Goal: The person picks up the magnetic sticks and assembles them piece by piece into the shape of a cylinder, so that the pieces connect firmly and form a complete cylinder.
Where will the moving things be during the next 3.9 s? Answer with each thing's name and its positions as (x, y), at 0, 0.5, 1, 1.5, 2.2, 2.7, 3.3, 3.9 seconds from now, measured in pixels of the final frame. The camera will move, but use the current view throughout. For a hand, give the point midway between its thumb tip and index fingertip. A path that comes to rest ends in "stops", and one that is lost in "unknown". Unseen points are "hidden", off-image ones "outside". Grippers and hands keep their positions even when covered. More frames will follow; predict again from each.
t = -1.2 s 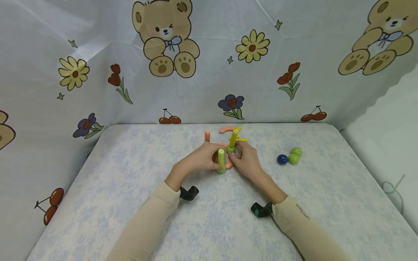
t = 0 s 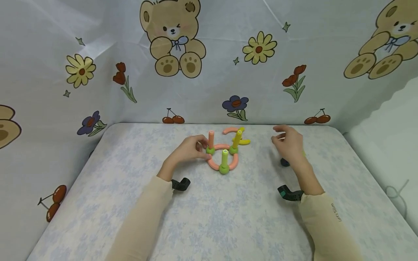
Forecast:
pink magnetic ring frame with balls and posts: (223, 156) (223, 155) (222, 157) (224, 160) (225, 160) (225, 160) (219, 157) (215, 152)
green magnetic ball: hidden hidden hidden (265, 131) (242, 135) (242, 134) (234, 128) (224, 120)
left hand: (213, 152) (215, 150) (215, 151) (217, 154) (218, 155) (220, 157) (212, 160) (208, 155)
right hand: (277, 133) (302, 145) (301, 149) (266, 129) (243, 133) (242, 133) (262, 128) (292, 160)

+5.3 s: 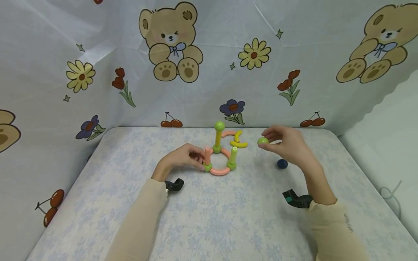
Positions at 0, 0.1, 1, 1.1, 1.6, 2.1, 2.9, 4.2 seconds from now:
green magnetic ball: (263, 142) (257, 139) (238, 145) stops
yellow curved magnetic stick: (239, 145) (239, 145) (239, 145) (239, 145) (239, 145) (244, 152) (245, 140) (234, 133)
right hand: (265, 142) (259, 139) (246, 138) (245, 140) (240, 151) (243, 153) (249, 139) (240, 135)

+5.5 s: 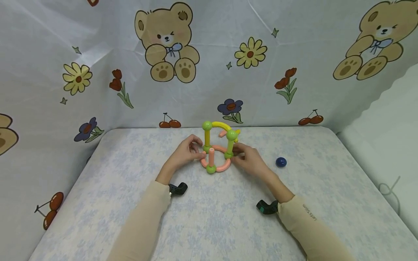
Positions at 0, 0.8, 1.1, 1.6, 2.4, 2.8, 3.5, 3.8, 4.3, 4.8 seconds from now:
dark blue magnetic ball: (281, 162) (281, 162) (275, 159) (259, 148) (240, 135) (220, 149) stops
left hand: (207, 151) (210, 157) (210, 157) (212, 158) (213, 161) (214, 161) (213, 160) (212, 157) stops
right hand: (233, 153) (275, 159) (276, 162) (260, 150) (242, 136) (222, 151) (240, 136) (245, 135) (238, 133) (243, 140)

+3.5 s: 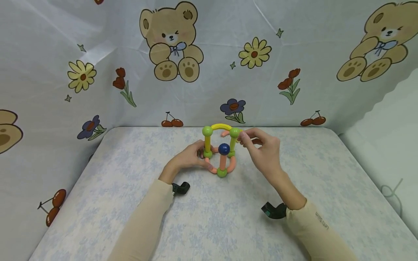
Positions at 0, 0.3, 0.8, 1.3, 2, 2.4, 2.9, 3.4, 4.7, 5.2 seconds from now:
pink magnetic ring frame with balls and posts: (220, 159) (220, 159) (220, 158) (219, 158) (219, 156) (219, 154) (220, 153) (219, 153) (220, 150) (220, 149)
green straight magnetic stick: (233, 144) (232, 143) (232, 143) (232, 143) (230, 137) (229, 134) (230, 132) (228, 132) (221, 129) (219, 129)
green magnetic ball: (234, 132) (234, 132) (234, 132) (234, 132) (231, 128) (231, 125) (230, 124) (229, 123) (222, 117) (220, 116)
dark blue magnetic ball: (224, 149) (224, 149) (224, 149) (224, 149) (226, 145) (227, 142) (227, 142) (224, 141) (232, 134) (236, 132)
yellow curved magnetic stick: (221, 126) (220, 126) (220, 126) (220, 126) (218, 123) (217, 122) (217, 121) (216, 119) (209, 119) (209, 119)
yellow curved magnetic stick: (240, 135) (240, 135) (242, 138) (244, 141) (244, 137) (238, 135) (238, 134) (235, 132) (232, 122) (232, 121)
right hand: (243, 136) (248, 135) (240, 133) (246, 141) (247, 133) (242, 132) (242, 131) (240, 130) (229, 151) (231, 152)

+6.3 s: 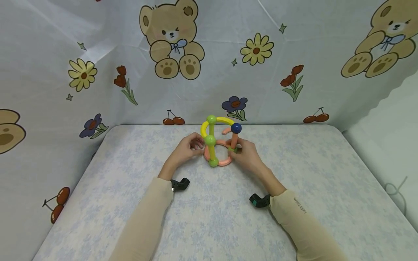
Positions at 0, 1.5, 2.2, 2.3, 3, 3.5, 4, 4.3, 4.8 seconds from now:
green straight magnetic stick: (212, 130) (202, 137) (202, 137) (202, 137) hidden hidden hidden hidden (203, 142)
green magnetic ball: (210, 141) (216, 148) (218, 149) (218, 149) (218, 148) (217, 147) (217, 147) (219, 145) (230, 133)
green magnetic ball: (212, 120) (201, 129) stops
dark blue magnetic ball: (236, 128) (228, 126) (228, 126) (228, 126) (227, 125) (227, 125) (226, 126) (226, 125) (218, 115)
yellow curved magnetic stick: (204, 128) (202, 142) (203, 143) (203, 143) (203, 142) (203, 143) (202, 143) (203, 141) (215, 137)
yellow curved magnetic stick: (225, 120) (214, 124) (214, 123) (214, 124) (213, 123) (213, 123) (212, 124) (212, 122) (207, 119)
pink curved magnetic stick: (227, 130) (239, 140) (235, 136) (234, 137) (233, 135) (228, 137) (228, 139) (229, 136) (229, 121)
right hand: (230, 147) (240, 141) (239, 138) (239, 138) (235, 136) (228, 140) (224, 154) (219, 161) (226, 151)

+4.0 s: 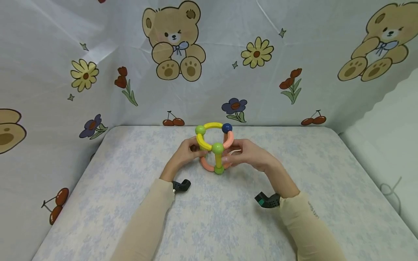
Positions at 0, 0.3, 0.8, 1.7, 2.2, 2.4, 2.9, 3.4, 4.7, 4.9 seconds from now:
pink magnetic ring frame with balls and posts: (216, 157) (215, 156) (217, 150) (218, 149) (223, 147) (226, 148) (220, 147) stops
green straight magnetic stick: hidden hidden (204, 142) (206, 144) (215, 147) (224, 149) (224, 148) (223, 149) (220, 149) (220, 151)
green magnetic ball: (217, 148) (219, 146) (230, 135) (234, 130) (238, 124) (241, 122) (233, 118) stops
green magnetic ball: (200, 130) (200, 129) (202, 130) (206, 133) (216, 136) (226, 137) (225, 136) (225, 136) (221, 138) (222, 138)
dark blue magnetic ball: (227, 128) (226, 126) (219, 116) (216, 115) (214, 117) (216, 118) (208, 121) stops
yellow curved magnetic stick: (202, 144) (203, 142) (215, 138) (221, 137) (231, 135) (239, 134) (236, 130) (235, 130) (233, 133) (233, 133)
yellow curved magnetic stick: (213, 125) (212, 124) (208, 120) (207, 122) (208, 127) (215, 131) (212, 133) stops
pink curved magnetic stick: (229, 140) (230, 137) (230, 122) (229, 119) (227, 116) (229, 116) (220, 115) stops
left hand: (208, 151) (210, 149) (211, 150) (213, 153) (220, 156) (224, 157) (213, 136) (206, 128) (209, 135) (211, 140)
right hand: (224, 155) (220, 162) (227, 152) (229, 150) (235, 144) (240, 142) (238, 141) (226, 151) (222, 148) (221, 158)

